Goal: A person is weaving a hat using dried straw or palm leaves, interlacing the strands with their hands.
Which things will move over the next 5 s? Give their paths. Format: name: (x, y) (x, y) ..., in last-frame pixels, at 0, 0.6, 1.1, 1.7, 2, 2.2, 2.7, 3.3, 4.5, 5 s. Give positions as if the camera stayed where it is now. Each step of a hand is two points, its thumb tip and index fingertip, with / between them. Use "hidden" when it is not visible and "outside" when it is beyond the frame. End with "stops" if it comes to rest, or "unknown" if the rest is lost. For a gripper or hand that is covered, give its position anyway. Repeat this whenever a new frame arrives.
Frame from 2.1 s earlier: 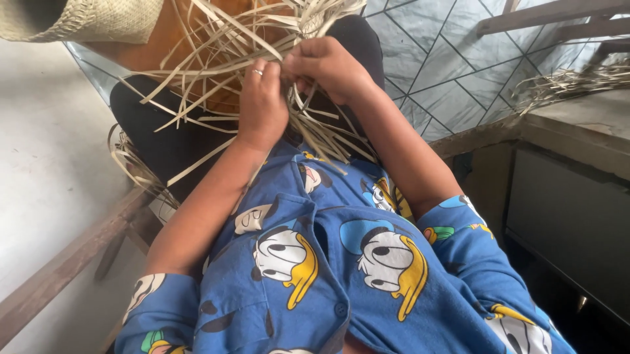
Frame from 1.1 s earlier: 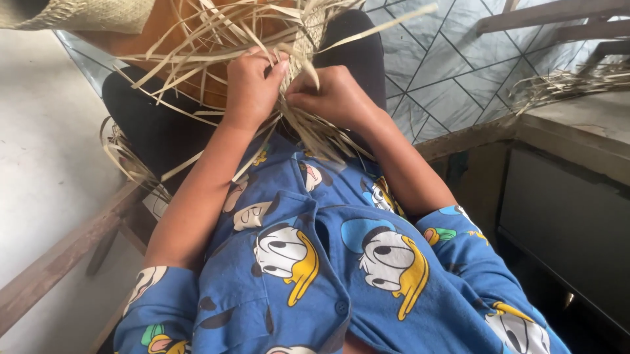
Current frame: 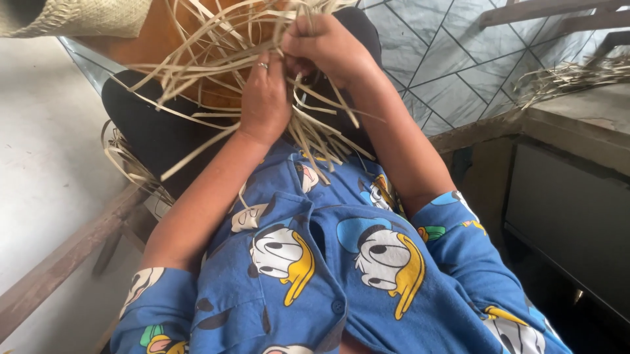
partly woven straw hat with loose strands: (293, 59) (288, 57) (288, 60) (285, 69) (289, 73) (290, 72) (294, 63) stops
left hand: (283, 70)/(283, 60) (277, 55)/(277, 58) (279, 54)/(278, 60) (283, 66)/(277, 70) (282, 73)/(278, 67) (281, 74)/(280, 70) (284, 65)/(273, 81) (279, 59)/(258, 76) (291, 79)/(282, 87) (288, 67)/(282, 62)
right hand: (283, 45)/(289, 53) (293, 81)/(293, 68) (302, 67)/(304, 65) (282, 31)/(279, 37) (272, 29)/(275, 33) (271, 31)/(281, 40) (328, 32)/(335, 42) (313, 94)/(310, 101) unknown

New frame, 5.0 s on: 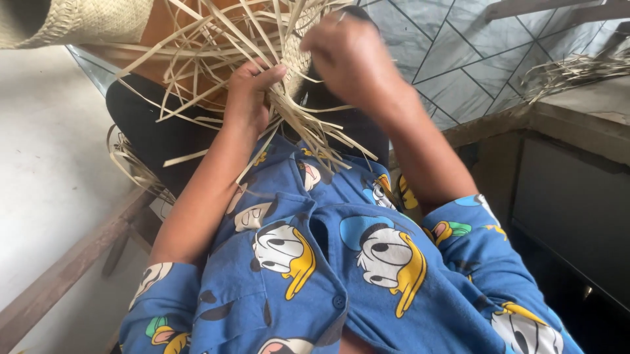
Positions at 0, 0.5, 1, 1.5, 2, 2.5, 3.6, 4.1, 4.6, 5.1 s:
partly woven straw hat with loose strands: (293, 61) (291, 71) (290, 67) (280, 67) (258, 74) stops
finished woven straw hat crown: (74, 21) (74, 21) (74, 21) (74, 21) (74, 21) (54, 3) outside stops
left hand: (285, 68)/(279, 64) (277, 66)/(268, 56) (271, 52)/(270, 63) (253, 38)/(247, 62) outside (86, 44)/(27, 14) outside (123, 180)/(93, 147) (204, 235)/(192, 214) (197, 240)/(196, 219)
right hand: (320, 43)/(306, 44) (292, 67)/(281, 53) (307, 118)/(303, 120) (296, 118)/(287, 112) (365, 82)/(360, 80) (312, 58)/(305, 52) (237, 58)/(222, 56) (263, 112)/(254, 110) (246, 119)/(236, 117) (252, 101)/(241, 99)

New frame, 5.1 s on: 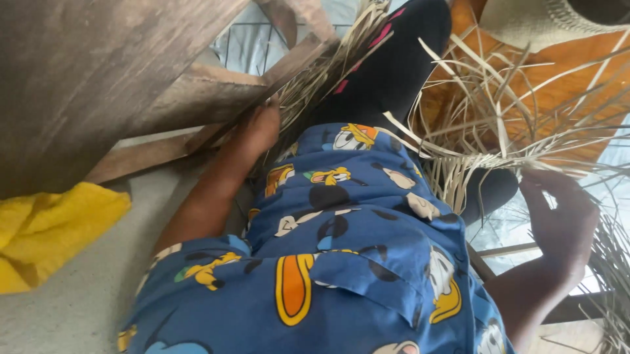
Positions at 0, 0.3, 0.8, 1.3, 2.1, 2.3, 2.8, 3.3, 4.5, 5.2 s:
bundle of dried straw strips: (310, 84) (310, 84) (313, 78) (317, 82) (321, 61) (329, 57) (342, 70) (357, 177) (324, 52) (419, 146)
left hand: (263, 118)/(274, 98) (270, 117)/(270, 98) (267, 108)/(277, 87) (271, 115)/(265, 89) (296, 76)/(308, 66) (321, 72)/(314, 65) (321, 82)/(323, 79) (303, 158)/(294, 160) (323, 67)/(321, 59) (440, 172)/(441, 149)
right hand: (528, 181)/(527, 171) (509, 176)/(506, 164) (534, 193)/(529, 177) (524, 204)/(520, 185) (514, 208)/(510, 188) (507, 209)/(506, 188) (500, 204)/(501, 185) (503, 204)/(504, 184) (499, 198)/(505, 176) (505, 219)/(506, 217)

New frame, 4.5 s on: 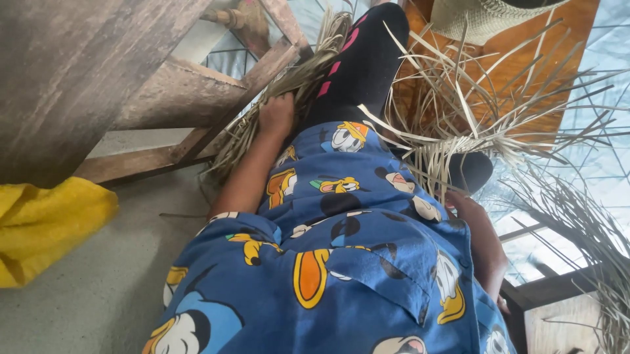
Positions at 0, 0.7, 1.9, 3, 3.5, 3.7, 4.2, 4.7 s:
bundle of dried straw strips: (285, 93) (336, 130) (361, 156) (450, 187) (590, 197) (596, 204) (608, 223) (587, 212)
left hand: (289, 109)/(288, 104) (359, 157)/(362, 144) (304, 114)/(301, 106) (357, 122)/(328, 94) (265, 116)/(282, 102) (254, 128)/(268, 113) (275, 142)/(276, 141) (292, 136)/(290, 142)
right hand: (440, 209)/(443, 191) (399, 175)/(395, 168) (366, 155)/(356, 154) (461, 172)/(462, 172) (588, 168)/(594, 190) unknown

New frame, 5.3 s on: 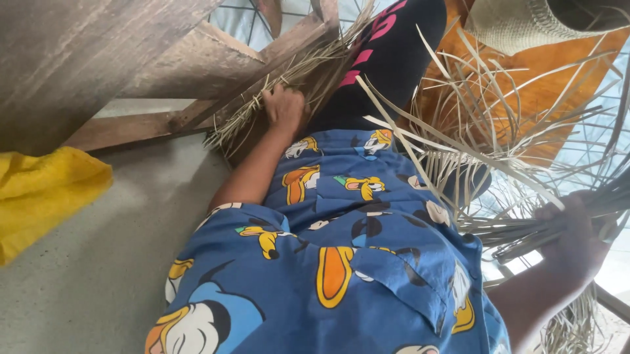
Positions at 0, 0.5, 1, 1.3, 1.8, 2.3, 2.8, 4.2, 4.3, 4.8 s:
bundle of dried straw strips: (571, 218) (564, 216) (545, 158) (462, 106) (494, 100) (589, 229) (619, 187) outside outside (561, 18)
left hand: (304, 108)/(297, 104) (297, 105)/(287, 98) (316, 108)/(319, 99) (370, 114)/(364, 103) (344, 64)/(344, 70) (259, 133)/(252, 129) (272, 127)/(264, 124) (400, 126)/(387, 121) (391, 125)/(383, 116) (501, 24)/(504, 18)
right hand: (564, 203)/(591, 198) (556, 197)/(567, 195) (464, 167)/(488, 152) (377, 115)/(392, 123) (440, 129)/(451, 130) outside (538, 150)/(548, 147) outside outside/(599, 13) (506, 52)/outside

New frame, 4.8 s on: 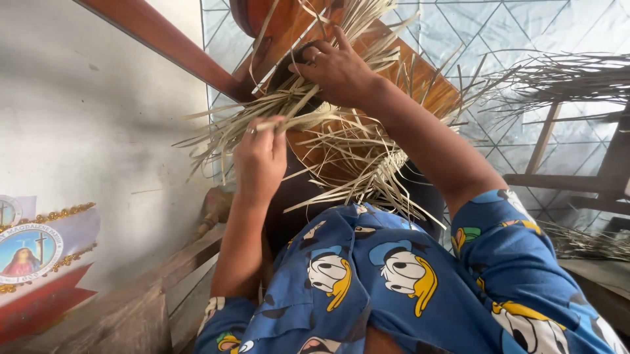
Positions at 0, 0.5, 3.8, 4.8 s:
bundle of dried straw strips: (300, 87) (298, 93) (256, 128) (256, 128)
few long straw strips: (285, 122) (220, 76) (353, 68) (177, 123)
left hand: (283, 127)/(280, 122) (215, 104)/(212, 81) (429, 117)/(434, 32) (164, 119)/(186, 111)
right hand: (322, 88)/(290, 66) (314, 98)/(287, 81) (526, 37)/(510, 41) (415, 7)/outside

